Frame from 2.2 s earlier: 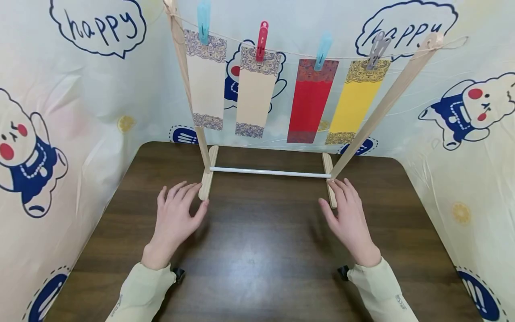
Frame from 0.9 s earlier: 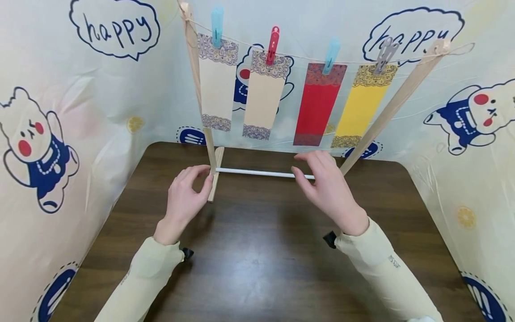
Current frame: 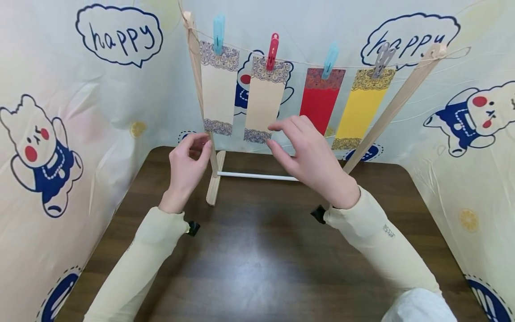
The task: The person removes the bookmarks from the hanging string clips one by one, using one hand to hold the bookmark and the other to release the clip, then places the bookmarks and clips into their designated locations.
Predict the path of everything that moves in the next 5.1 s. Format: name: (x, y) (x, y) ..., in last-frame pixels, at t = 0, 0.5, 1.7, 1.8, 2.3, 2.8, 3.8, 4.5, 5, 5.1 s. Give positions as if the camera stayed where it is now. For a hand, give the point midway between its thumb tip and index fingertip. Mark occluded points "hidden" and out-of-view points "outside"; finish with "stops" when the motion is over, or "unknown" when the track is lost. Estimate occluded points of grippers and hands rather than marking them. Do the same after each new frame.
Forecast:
white bookmark with patterned ends: (219, 89) (219, 89) (226, 93) (226, 93) (229, 93) (223, 97) (222, 97) (220, 98) (218, 103) (218, 105)
left hand: (202, 139) (196, 118) (203, 109) (204, 109) (205, 109) (207, 111) (200, 110) (199, 112) (197, 117) (196, 119)
right hand: (261, 138) (250, 101) (211, 17) (211, 17) (206, 19) (206, 23) (209, 20) (208, 11) (214, 16) (215, 20)

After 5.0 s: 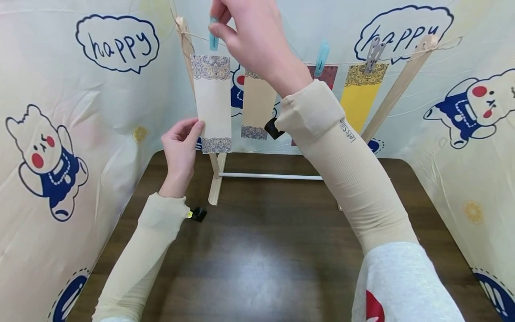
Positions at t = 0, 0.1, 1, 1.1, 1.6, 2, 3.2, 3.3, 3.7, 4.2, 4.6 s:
white bookmark with patterned ends: (213, 105) (212, 106) (218, 123) (219, 126) (225, 140) (226, 150) (230, 173) (231, 175) (235, 181) (239, 190) (242, 198)
light blue clothespin: (213, 35) (216, 36) (237, 70) (240, 76) (259, 99) (275, 115) (308, 155) (310, 157) (317, 169) (324, 184) (326, 193)
left hand: (194, 119) (194, 121) (197, 137) (198, 140) (203, 152) (203, 162) (208, 183) (209, 184) (213, 190) (217, 198) (221, 205)
right hand: (204, 20) (205, 24) (230, 62) (233, 68) (253, 93) (268, 109) (302, 152) (305, 155) (314, 169) (323, 186) (329, 195)

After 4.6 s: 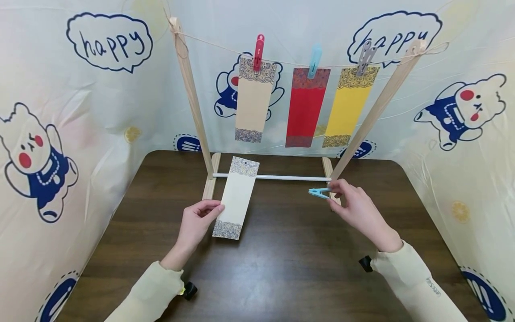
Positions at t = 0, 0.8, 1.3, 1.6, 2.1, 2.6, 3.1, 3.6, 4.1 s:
white bookmark with patterned ends: (236, 199) (233, 209) (229, 212) (224, 215) (223, 217) stops
light blue clothespin: (319, 193) (326, 204) (326, 206) (327, 206) (327, 208) (326, 211) (327, 214) stops
left hand: (215, 206) (215, 214) (211, 215) (208, 216) (206, 218) (205, 221) (205, 222) (211, 221) (215, 217)
right hand: (322, 195) (327, 207) (327, 209) (327, 209) (327, 210) (326, 215) (326, 219) stops

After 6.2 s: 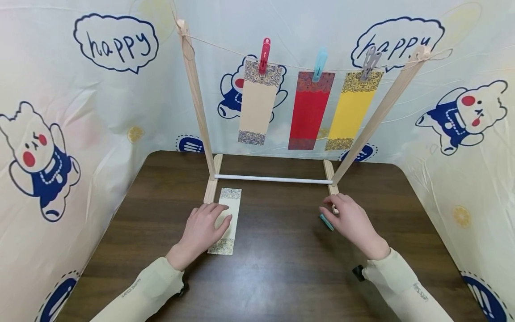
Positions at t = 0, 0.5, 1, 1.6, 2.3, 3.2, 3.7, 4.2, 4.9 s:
left hand: (221, 213) (223, 208) (226, 197) (231, 181) (231, 160) (229, 135) (229, 127) (232, 122) (236, 122)
right hand: (316, 208) (311, 199) (306, 186) (300, 169) (294, 139) (283, 93) (275, 68) (267, 47) (257, 40)

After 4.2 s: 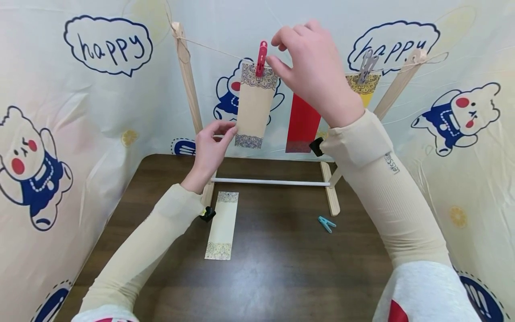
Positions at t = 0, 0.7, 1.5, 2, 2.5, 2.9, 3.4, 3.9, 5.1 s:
beige bookmark with patterned ends: (254, 106) (256, 107) (258, 108) (259, 110) (258, 109) (258, 109) (256, 111) (253, 116) (248, 127)
red clothespin: (262, 59) (261, 59) (261, 60) (261, 63) (263, 62) (263, 58) (265, 52) (273, 52) (290, 75)
left hand: (228, 125) (232, 125) (235, 129) (235, 130) (235, 129) (235, 130) (234, 131) (230, 135) (225, 148)
right hand: (264, 49) (253, 42) (253, 46) (254, 48) (256, 46) (256, 40) (262, 32) (271, 34) (287, 71)

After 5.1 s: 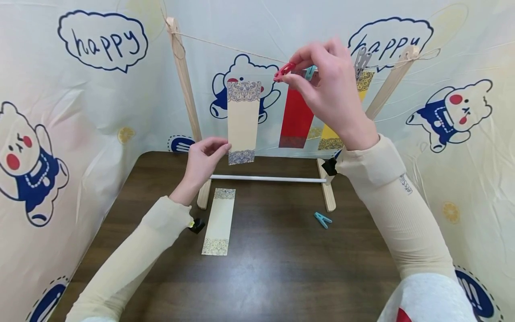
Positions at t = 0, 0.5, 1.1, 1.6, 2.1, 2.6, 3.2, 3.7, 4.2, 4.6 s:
beige bookmark with patterned ends: (243, 123) (244, 131) (244, 141) (243, 148) (244, 154) (244, 163) (246, 175) (247, 180) (245, 185) (242, 193)
red clothespin: (284, 72) (290, 88) (298, 104) (304, 117) (305, 127) (309, 136) (311, 145) (309, 154) (307, 165) (310, 172)
left hand: (221, 145) (222, 150) (222, 160) (222, 167) (222, 173) (223, 181) (224, 193) (224, 197) (223, 203) (221, 211)
right hand: (281, 67) (288, 85) (297, 102) (302, 115) (304, 127) (306, 135) (307, 144) (307, 155) (307, 166) (310, 173)

